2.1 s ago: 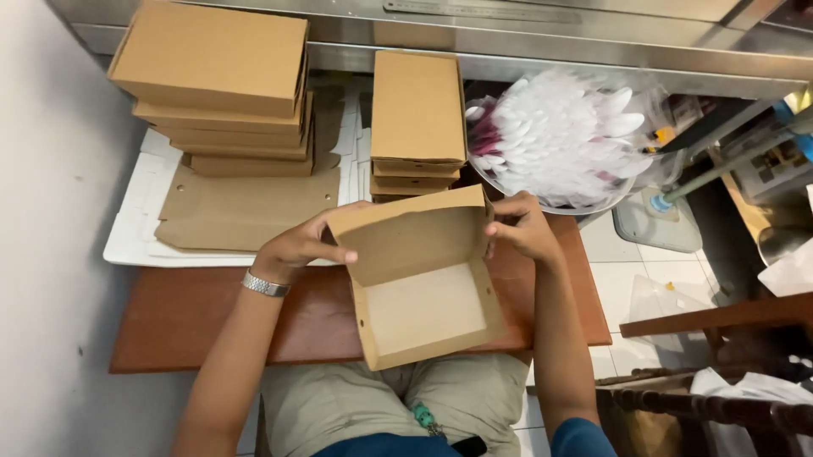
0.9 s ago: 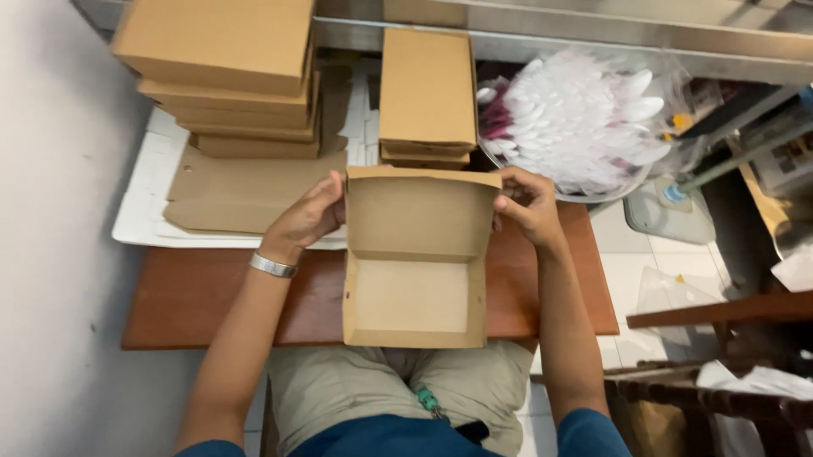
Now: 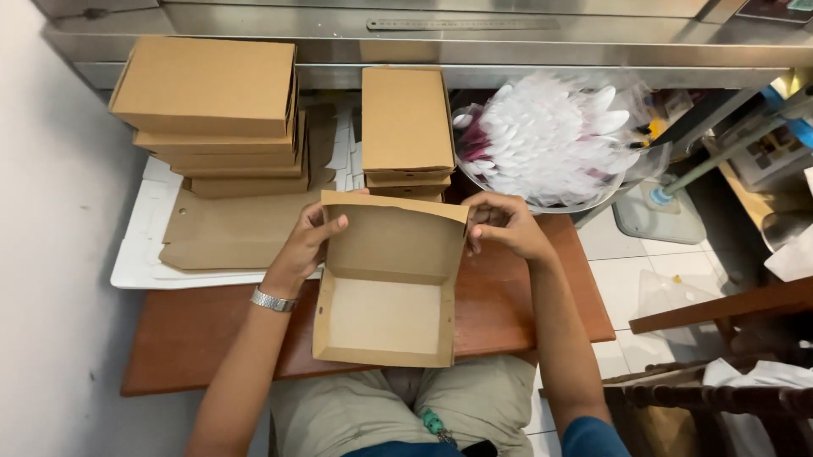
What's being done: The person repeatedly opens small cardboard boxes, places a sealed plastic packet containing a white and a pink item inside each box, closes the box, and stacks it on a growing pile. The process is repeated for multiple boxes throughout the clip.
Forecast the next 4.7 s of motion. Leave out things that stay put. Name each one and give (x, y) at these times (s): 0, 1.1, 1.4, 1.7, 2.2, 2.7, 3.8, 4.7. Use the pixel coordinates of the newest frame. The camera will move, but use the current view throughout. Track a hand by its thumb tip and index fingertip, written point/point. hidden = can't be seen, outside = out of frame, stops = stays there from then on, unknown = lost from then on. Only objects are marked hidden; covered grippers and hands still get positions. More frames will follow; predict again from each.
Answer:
brown cardboard box: (390, 279) (387, 271) (391, 281) (402, 290) (405, 298) (407, 294) (407, 270) (415, 272)
clear packet with white spoon and pink item: hidden hidden hidden hidden hidden (515, 97) (435, 306) (413, 311)
left hand: (358, 214)/(363, 196) (326, 219)/(350, 185) (333, 227)/(351, 203) (342, 224)/(355, 205) (353, 225)/(364, 210) (358, 221)/(367, 210) (357, 210)/(363, 196) (360, 210)/(369, 196)
right hand: (470, 234)/(460, 215) (560, 214)/(518, 194) (589, 179)/(551, 177) (589, 172)/(559, 175) (483, 130)/(486, 109) (492, 91)/(494, 87) (403, 319)/(414, 296) (391, 346)/(379, 332)

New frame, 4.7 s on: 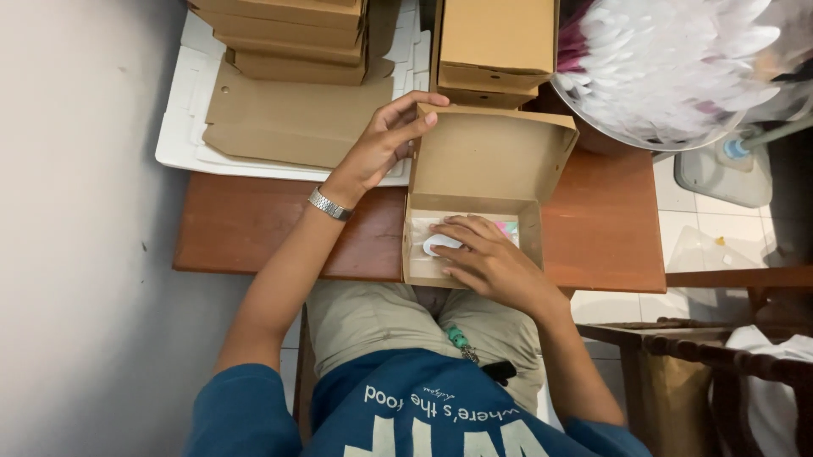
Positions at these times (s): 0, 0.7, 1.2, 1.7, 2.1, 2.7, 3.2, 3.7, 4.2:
brown cardboard box: (483, 197) (482, 194) (482, 194) (483, 194) (482, 195) (489, 216) (489, 233) (498, 227) (496, 221)
left hand: (433, 116)/(443, 100) (433, 116)/(441, 100) (433, 119)/(441, 102) (431, 119)/(440, 101) (441, 146)/(443, 95) (438, 196)/(414, 162) (420, 210)/(418, 181) (411, 196)/(421, 177) (436, 228)/(420, 185)
right hand: (446, 270)/(435, 255) (439, 257)/(432, 246) (453, 258)/(439, 240) (440, 274)/(437, 243) (574, 210)/(576, 214) (564, 196)/(563, 188) (544, 216)/(563, 195) (588, 231)/(564, 195) (566, 244)/(563, 213)

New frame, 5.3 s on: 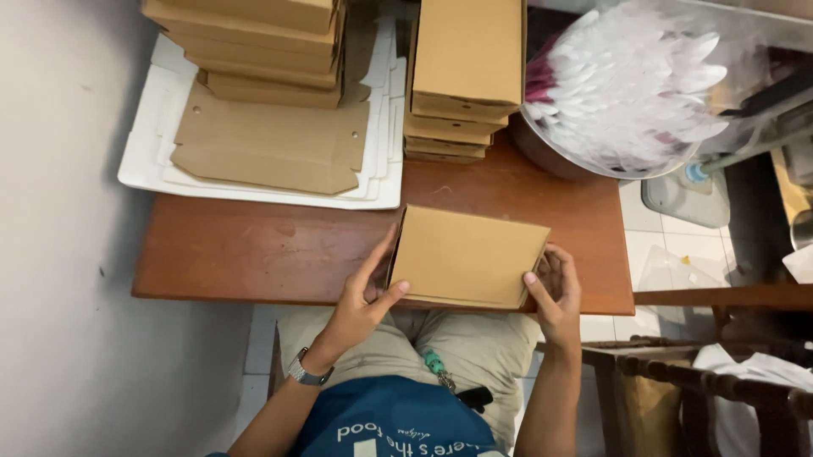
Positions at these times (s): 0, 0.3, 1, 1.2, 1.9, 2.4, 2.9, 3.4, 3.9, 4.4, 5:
brown cardboard box: (467, 258) (465, 242) outside (499, 2) (482, 55) stops
brown cardboard box: (248, 10) (248, 10) (248, 10) (248, 10) outside outside (451, 233) (463, 243) (457, 245) (460, 252) (420, 260)
left hand: (407, 280)/(393, 224) (381, 249)/(372, 208) outside outside outside (309, 57)/(327, 41) (465, 285)/(466, 261) (440, 245)/(454, 205) (432, 287)/(452, 203) (419, 224)/(428, 190) (399, 199)/(387, 198)
right hand: (529, 277)/(544, 243) (530, 288)/(548, 239) (508, 239)/(494, 241) (511, 239)/(496, 244) (510, 240)/(497, 246) (511, 244)/(497, 247) (558, 241)/(540, 238) (497, 251)/(504, 237) (482, 305)/(491, 255) (562, 239)/(548, 216) (568, 62)/(565, 24)

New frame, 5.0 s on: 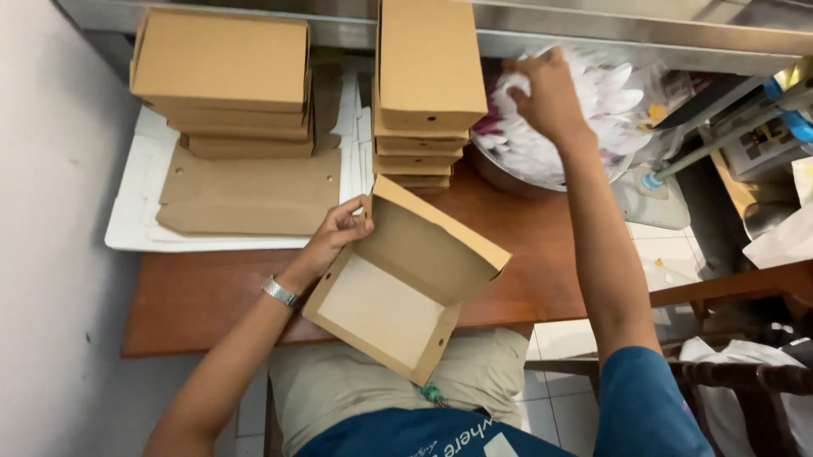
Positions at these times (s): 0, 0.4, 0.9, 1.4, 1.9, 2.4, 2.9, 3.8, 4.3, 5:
brown cardboard box: (404, 279) (404, 274) (412, 254) (413, 223) (417, 227) stops
clear packet with white spoon and pink item: hidden (558, 73) (576, 108) (558, 211) (444, 264) (400, 278) (402, 278) (412, 278) (407, 267) (406, 279)
left hand: (377, 224)/(367, 225) (376, 219)/(367, 219) (372, 211)/(364, 209) (364, 207)/(359, 202) (368, 210)/(362, 206) (368, 209)/(361, 206) (369, 210)/(364, 207) stops
right hand: (512, 92)/(504, 61) (528, 67)/(531, 64) (557, 99)/(559, 98) (638, 193)/(625, 208) (470, 246)/(471, 248) (375, 329)/(381, 280) (407, 288)/(397, 275) (417, 286)/(409, 268) (417, 268)/(405, 252) (412, 288)/(396, 274)

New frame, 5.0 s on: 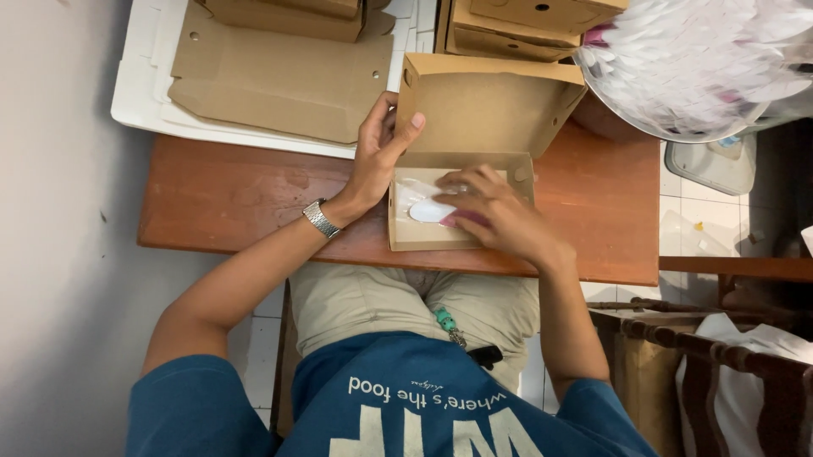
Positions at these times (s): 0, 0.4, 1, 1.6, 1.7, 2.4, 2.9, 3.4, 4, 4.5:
brown cardboard box: (475, 154) (479, 159) (497, 191) (499, 199) (499, 198) (492, 211) (493, 201) (491, 197) (513, 190) outside
clear packet with white spoon and pink item: (451, 213) (488, 224) (488, 224) (488, 224) hidden hidden hidden hidden hidden hidden
left hand: (420, 116)/(418, 108) (427, 123)/(422, 113) (435, 165)/(429, 130) (433, 217)/(428, 162) (438, 221)/(431, 166) (450, 242)/(453, 202) (462, 258)/(438, 182) (454, 223)/(442, 165) (438, 235)/(445, 206) (442, 219)/(449, 205)
right hand: (451, 222)/(436, 203) (554, 185)/(551, 182) (582, 211)/(600, 161) (599, 210)/(583, 175) (594, 212)/(585, 180) (555, 230)/(568, 196) (573, 239)/(572, 203) (569, 198)/(570, 178) (534, 255)/(566, 200) outside

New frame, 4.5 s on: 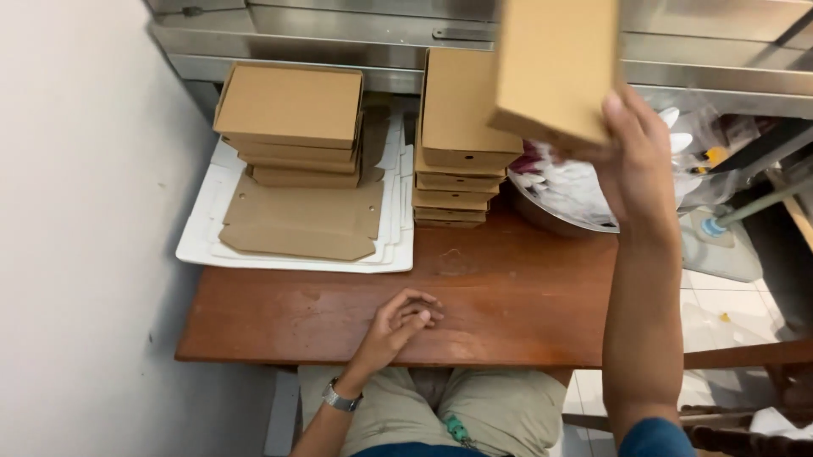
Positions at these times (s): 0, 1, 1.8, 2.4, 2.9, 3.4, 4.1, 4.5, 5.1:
brown cardboard box: (556, 66) (473, 80) (471, 81) (467, 116) stops
brown cardboard box: (290, 104) (290, 104) (290, 104) (278, 109) (287, 94) (438, 300) (483, 324) (481, 323) (446, 341)
left hand: (429, 316)/(435, 305) (429, 313)/(433, 305) (453, 137)/(439, 95) (295, 139)/(299, 127) (306, 141)/(312, 127) (414, 343)/(434, 336) (512, 390)/(521, 315) (510, 361)/(513, 305) (503, 371)/(485, 341)
right hand: (605, 103)/(580, 86) (495, 155)/(536, 91) (505, 197)/(507, 182) (510, 194)/(510, 185) (523, 200)/(518, 194) (565, 218)/(528, 226) (555, 204)/(525, 220) (507, 215)/(506, 240) (448, 274)/(452, 280)

